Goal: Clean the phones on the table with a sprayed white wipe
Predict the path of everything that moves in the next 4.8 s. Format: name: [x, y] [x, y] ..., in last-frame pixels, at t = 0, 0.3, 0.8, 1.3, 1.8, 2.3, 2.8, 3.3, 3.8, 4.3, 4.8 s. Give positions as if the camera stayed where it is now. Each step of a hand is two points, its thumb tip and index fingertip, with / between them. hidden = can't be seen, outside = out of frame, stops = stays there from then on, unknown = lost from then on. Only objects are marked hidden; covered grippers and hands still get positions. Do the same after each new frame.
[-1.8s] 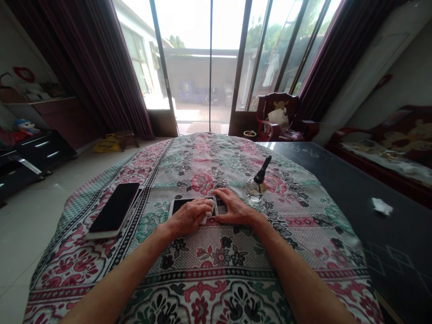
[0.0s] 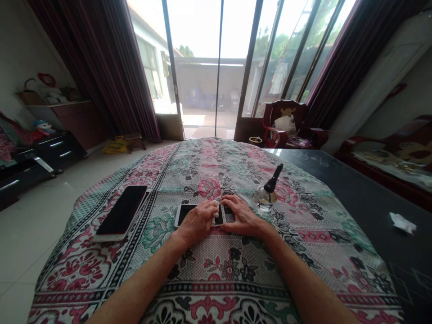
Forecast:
white cleaning wipe: [215, 215] [194, 213] [203, 216] [186, 215] [179, 216] [173, 221] [177, 211] [178, 208] [177, 215] [183, 201] [182, 210]
left hand: [215, 214]/[221, 219] [192, 213]/[199, 214] [202, 214]/[209, 217] [184, 216]/[191, 218] [176, 219]/[184, 220] [169, 228]/[177, 229] [174, 213]/[181, 213] [178, 212]/[182, 202] [178, 214]/[182, 212] [184, 200]/[185, 207] [181, 215]/[181, 223]

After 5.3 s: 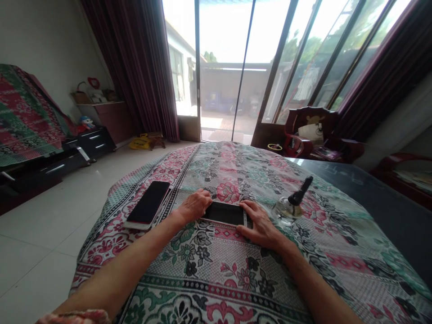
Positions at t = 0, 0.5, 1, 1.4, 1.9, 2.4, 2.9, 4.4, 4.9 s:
white cleaning wipe: [205, 209] [208, 208] [217, 208] [215, 214] [224, 206] [229, 212] [232, 207] [244, 212] [240, 215]
left hand: [209, 201]/[208, 209] [213, 210]/[210, 218] [220, 208]/[220, 213] [217, 215]/[219, 220] [227, 206]/[228, 210] [231, 214]/[232, 219] [235, 207]/[236, 213] [247, 215]/[248, 222] [245, 228]/[243, 235]
right hand: [239, 225]/[238, 205] [240, 227]/[238, 206] [240, 227]/[238, 206] [240, 228]/[239, 206] [240, 229]/[238, 206] [240, 229]/[239, 206] [245, 230]/[240, 209] stops

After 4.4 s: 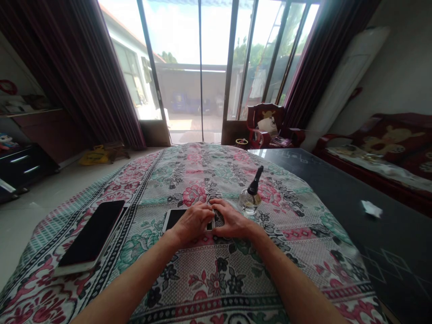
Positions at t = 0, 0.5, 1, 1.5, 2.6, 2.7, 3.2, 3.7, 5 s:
white cleaning wipe: [210, 213] [206, 217] [203, 222] [199, 227] [175, 215] [169, 215] [167, 210] [166, 204] [174, 207]
left hand: [213, 215]/[215, 222] [211, 229]/[211, 237] [213, 214]/[214, 221] [200, 229]/[205, 233] [178, 210]/[181, 215] [170, 210]/[175, 213] [197, 217]/[199, 222] [167, 202]/[174, 199] [171, 208]/[177, 209]

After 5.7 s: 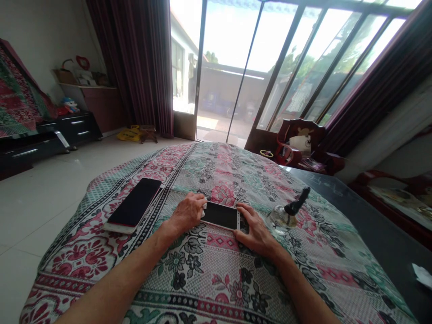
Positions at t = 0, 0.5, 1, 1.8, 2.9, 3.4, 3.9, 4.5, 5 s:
white cleaning wipe: [204, 209] [196, 202] [219, 224] [211, 208] [208, 205] [207, 201] [226, 213] [207, 199] [223, 213]
left hand: [203, 207]/[208, 209] [191, 200]/[198, 199] [218, 221]/[226, 224] [203, 207]/[215, 191] [194, 219]/[203, 190] [195, 210]/[202, 188] [197, 209]/[203, 190] [198, 212]/[204, 190] [199, 212]/[204, 191]
right hand: [238, 230]/[234, 210] [238, 232]/[234, 211] [238, 232]/[234, 210] [238, 227]/[236, 201] [216, 210]/[211, 207] [210, 199]/[205, 198] [231, 216]/[224, 212] [211, 197]/[207, 199] [228, 213]/[221, 210]

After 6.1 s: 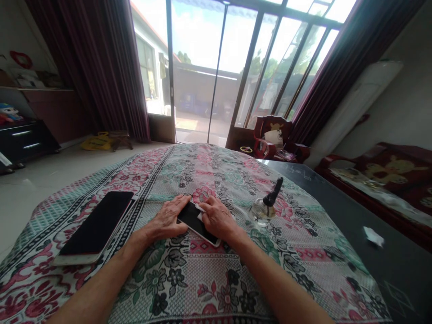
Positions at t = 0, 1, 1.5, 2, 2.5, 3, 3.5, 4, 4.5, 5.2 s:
small white smartphone: [199, 222] [199, 221] [198, 223] [200, 227] [200, 232] [199, 234] [194, 231] [194, 232] [200, 228] [198, 227]
white cleaning wipe: [200, 212] [207, 215] [201, 212] [204, 217] [205, 222] [216, 230] [199, 230] [199, 243] [181, 229] [213, 213]
left hand: [182, 223]/[190, 199] [183, 224]/[191, 198] [183, 225]/[190, 199] [184, 229]/[191, 202] [184, 234]/[191, 205] [184, 238]/[191, 208] [187, 243]/[185, 207] [178, 244]/[185, 206] [184, 240]/[184, 202] [183, 241]/[186, 202]
right hand: [205, 213]/[199, 209] [209, 213]/[204, 211] [205, 212]/[201, 210] [207, 217]/[202, 215] [208, 222]/[203, 220] [218, 230]/[216, 232] [201, 235]/[197, 228] [208, 252]/[193, 245] [186, 239]/[180, 232] [219, 218]/[212, 212]

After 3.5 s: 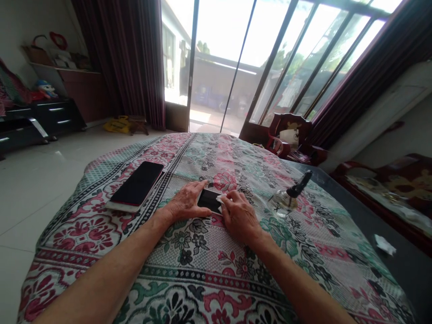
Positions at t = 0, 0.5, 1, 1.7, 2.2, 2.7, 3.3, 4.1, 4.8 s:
small white smartphone: [215, 202] [215, 203] [220, 200] [219, 199] [211, 196] [213, 196] [216, 194] [212, 194] [212, 193]
white cleaning wipe: [220, 202] [221, 210] [206, 197] [232, 190] [217, 191] [209, 193] [218, 190] [230, 187] [232, 198]
left hand: [209, 211]/[208, 182] [201, 210]/[208, 181] [206, 208]/[208, 177] [205, 208]/[209, 178] [200, 204]/[202, 176] [201, 204]/[203, 175] [201, 200]/[205, 176] [201, 202]/[204, 177] [211, 202]/[211, 180]
right hand: [223, 205]/[218, 200] [229, 218]/[217, 210] [211, 206]/[204, 200] [238, 195]/[231, 190] [222, 197]/[215, 192] [214, 200]/[206, 196] [204, 205]/[195, 199] [235, 191]/[229, 187] [238, 203]/[231, 200]

